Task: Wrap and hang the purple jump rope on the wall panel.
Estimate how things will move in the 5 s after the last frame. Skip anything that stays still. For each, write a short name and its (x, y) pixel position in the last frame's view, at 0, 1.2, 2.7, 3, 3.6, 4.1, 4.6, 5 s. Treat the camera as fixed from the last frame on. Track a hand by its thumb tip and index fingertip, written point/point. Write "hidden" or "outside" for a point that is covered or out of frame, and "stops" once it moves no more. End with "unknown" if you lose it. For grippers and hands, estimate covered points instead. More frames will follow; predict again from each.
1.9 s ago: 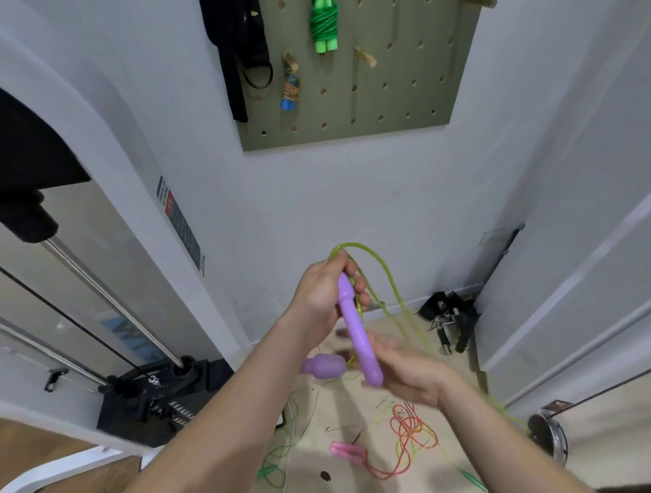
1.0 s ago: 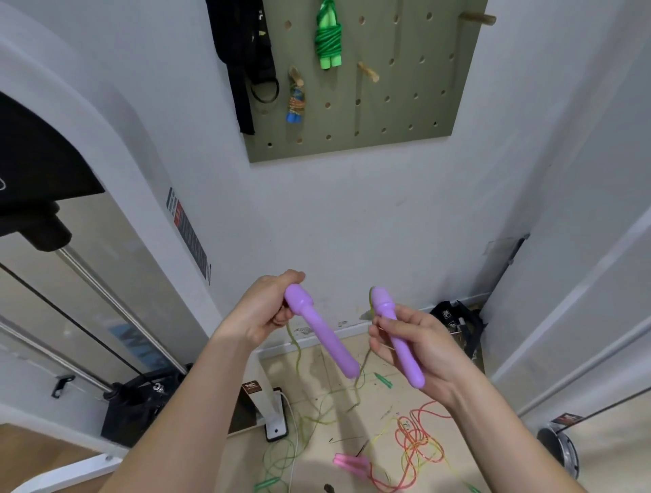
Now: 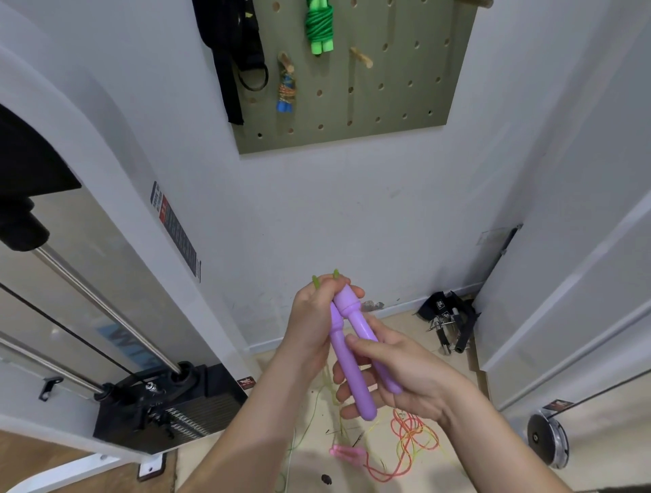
purple-handled jump rope with green cord: (356, 346) (356, 329) (379, 302) (385, 336) (370, 372) (387, 268) (382, 281) (374, 329)
left hand: (344, 282)/(351, 288) (328, 264)/(322, 311) (355, 327)/(359, 322) (378, 336)/(369, 332) (365, 352)/(363, 349) (366, 291)/(366, 304) (324, 343)/(342, 339) (352, 378)/(340, 370)
right hand: (341, 341)/(331, 325) (346, 344)/(343, 364) (408, 317)/(407, 313) (419, 327)/(404, 319) (386, 365)/(400, 356) (369, 312)/(402, 324) (380, 329)/(392, 323) (419, 341)/(410, 345)

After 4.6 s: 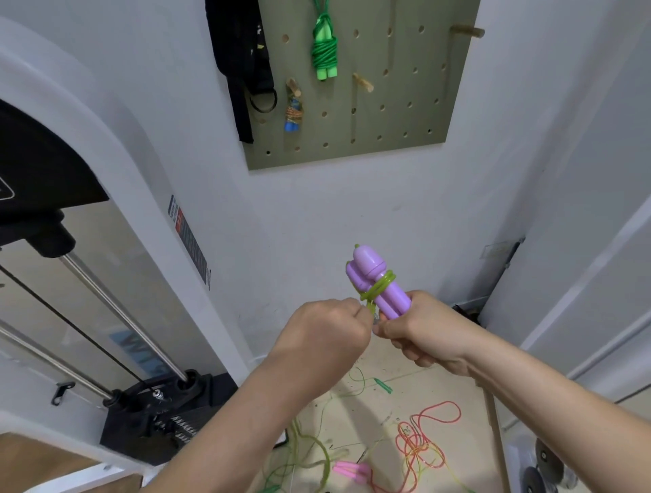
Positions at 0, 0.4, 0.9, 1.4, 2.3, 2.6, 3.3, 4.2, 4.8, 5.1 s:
purple-handled jump rope with green cord: (379, 287) (372, 331) (383, 357) (386, 340) (362, 246) (361, 249) (361, 257) (375, 326) (341, 272) (358, 228)
left hand: (325, 344)/(342, 339) (351, 378)/(339, 368) (403, 363)/(387, 336) (390, 306)/(375, 330) (374, 290)/(386, 284) (369, 281)/(374, 287) (356, 299)/(355, 282) (380, 274)/(378, 292) (326, 277)/(338, 296) (377, 259)/(385, 277)
right hand: (377, 332)/(389, 325) (414, 343)/(406, 347) (415, 353)/(408, 354) (367, 273)/(429, 288) (399, 228)/(411, 260) (392, 220)/(407, 254) (385, 230)/(397, 261) (358, 261)/(405, 278) (369, 225)/(405, 252) (398, 208)/(412, 238)

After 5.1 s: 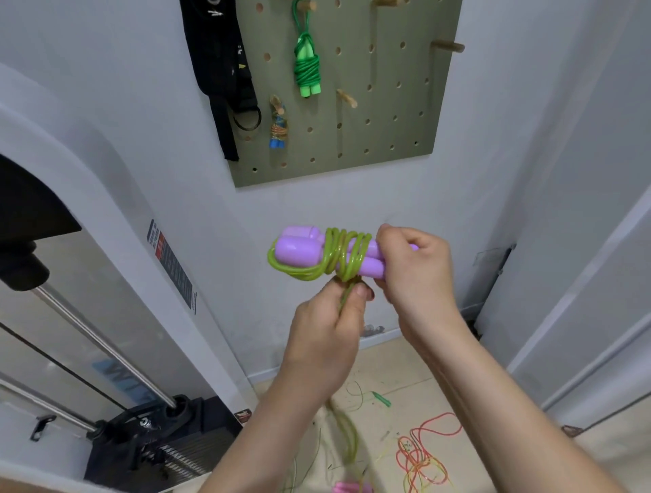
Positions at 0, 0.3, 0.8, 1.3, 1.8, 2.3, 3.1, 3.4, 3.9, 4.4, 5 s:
purple-handled jump rope with green cord: (341, 254) (351, 253) (360, 308) (366, 354) (326, 293) (336, 277) (352, 340) (354, 353) (354, 331) (340, 308) (361, 299)
left hand: (362, 286)/(371, 305) (360, 285)/(367, 294) (355, 304)/(337, 313) (371, 291)/(363, 327) (356, 298)/(353, 324) (361, 318)/(362, 317) (370, 318)/(349, 316) (362, 288)/(355, 299) (349, 279)/(366, 289) (324, 269)/(326, 275) (335, 272)/(338, 273)
right hand: (382, 231)/(396, 265) (386, 220)/(400, 259) (356, 264)/(388, 283) (358, 253)/(386, 292) (368, 242)/(368, 272) (387, 235)/(376, 265) (350, 282)/(367, 291) (352, 263)/(381, 291) (340, 244)/(370, 251) (319, 310)/(321, 273) (351, 295)/(346, 292)

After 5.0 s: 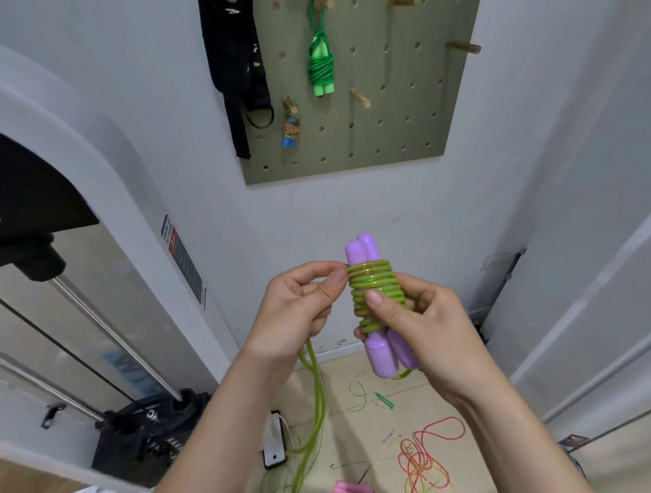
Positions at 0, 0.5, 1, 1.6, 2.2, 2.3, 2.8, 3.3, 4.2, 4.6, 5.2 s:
purple-handled jump rope with green cord: (374, 300) (395, 399) (436, 380) (368, 317) (374, 347) (375, 344) (369, 317) (379, 320) (383, 353) (341, 337) (346, 332)
left hand: (350, 272)/(352, 273) (334, 403)/(360, 386) (388, 370)/(412, 325) (343, 314)/(352, 304) (352, 327)/(361, 299) (353, 314)/(354, 311) (339, 305)/(354, 297) (340, 330)/(362, 340) (369, 384)/(365, 303) (356, 337)/(330, 375) (356, 336)/(337, 383)
right hand: (366, 296)/(359, 293) (407, 401)/(369, 395) (403, 355)/(344, 384) (367, 342)/(368, 298) (392, 335)/(351, 342) (385, 322)/(348, 349) (362, 339)/(360, 316) (376, 332)/(371, 324) (406, 328)/(359, 379) (432, 309)/(371, 378) (357, 355)/(358, 335)

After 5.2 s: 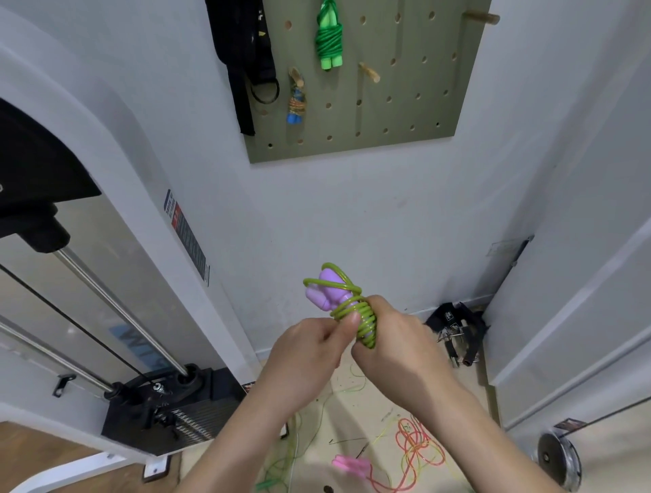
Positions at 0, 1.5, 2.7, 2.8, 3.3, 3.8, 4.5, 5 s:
purple-handled jump rope with green cord: (348, 308) (376, 296) (367, 350) (364, 334) (433, 309) (421, 316) (417, 329) (428, 328)
left hand: (359, 312)/(338, 357) (313, 375)/(337, 343) (366, 315)/(360, 312) (370, 321)/(358, 311) (368, 348)/(355, 273) (343, 267)/(339, 253) (359, 402)/(398, 387) (400, 306)/(398, 293)
right hand: (359, 331)/(360, 312) (370, 307)/(379, 291) (359, 361)/(363, 335) (375, 332)/(363, 298) (433, 282)/(405, 290) (402, 296)/(371, 297) (399, 285)/(354, 306) (419, 280)/(379, 328)

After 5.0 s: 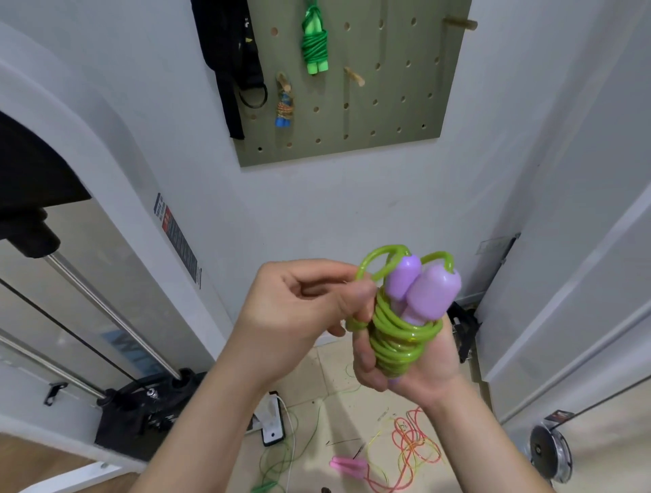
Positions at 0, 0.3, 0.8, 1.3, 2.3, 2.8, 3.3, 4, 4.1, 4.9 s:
purple-handled jump rope with green cord: (407, 317) (397, 321) (377, 333) (364, 337) (328, 329) (323, 338) (337, 321) (330, 342) (331, 343) (331, 334)
left hand: (378, 296)/(378, 284) (358, 296)/(365, 256) (330, 307)/(339, 283) (311, 312)/(324, 295) (278, 296)/(280, 304) (283, 305)/(289, 293) (307, 326)/(304, 325) (304, 322)/(277, 342) (296, 316)/(276, 338) (337, 342)/(306, 376)
right hand: (400, 273)/(362, 319) (393, 286)/(364, 320) (376, 310)/(343, 332) (371, 323)/(337, 329) (330, 318)/(346, 316) (329, 327)/(336, 325) (335, 313)/(351, 303) (324, 352)/(318, 320) (320, 379)/(313, 320) (321, 350)/(328, 330)

